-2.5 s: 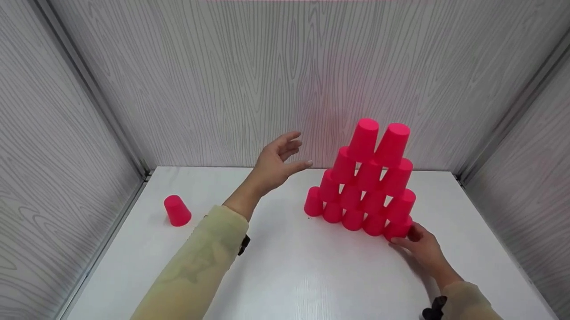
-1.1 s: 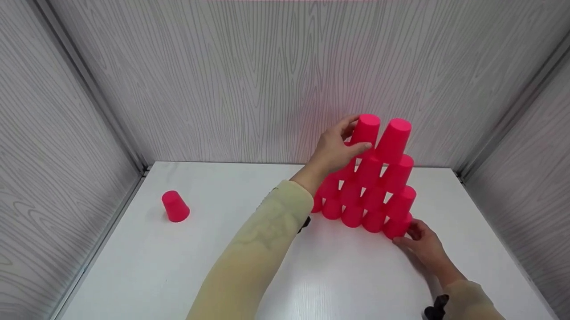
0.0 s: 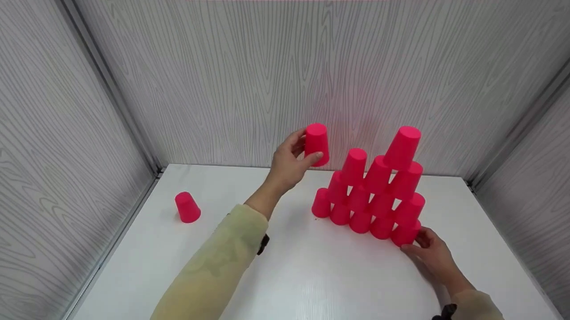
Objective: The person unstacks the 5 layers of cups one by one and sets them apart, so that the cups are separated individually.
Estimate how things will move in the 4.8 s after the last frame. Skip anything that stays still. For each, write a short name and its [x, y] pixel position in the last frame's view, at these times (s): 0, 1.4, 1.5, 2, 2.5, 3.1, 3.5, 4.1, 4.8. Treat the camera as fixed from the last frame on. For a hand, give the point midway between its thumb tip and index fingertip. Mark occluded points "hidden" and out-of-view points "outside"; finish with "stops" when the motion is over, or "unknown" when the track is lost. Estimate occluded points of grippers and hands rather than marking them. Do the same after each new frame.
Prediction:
pink plastic cup: [317, 145] [206, 203] [202, 206] [182, 220] [174, 227] stops
left hand: [311, 138] [199, 196] [194, 200] [175, 213] [167, 220] [169, 221] [167, 222] [164, 217] [175, 179]

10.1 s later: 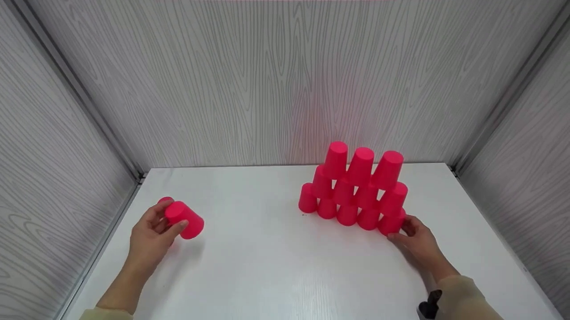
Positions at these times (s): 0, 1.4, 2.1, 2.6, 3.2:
pink plastic cup: [184, 220] [146, 256] stops
left hand: [177, 206] [136, 242] [136, 242] [134, 239] [155, 197]

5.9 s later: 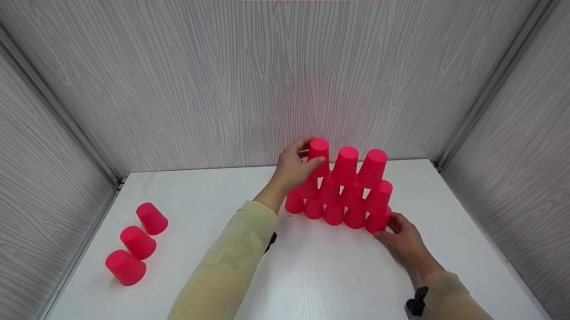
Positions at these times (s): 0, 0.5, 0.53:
pink plastic cup: [319, 157] [274, 156] [269, 156]
left hand: [315, 144] [270, 143] [270, 143]

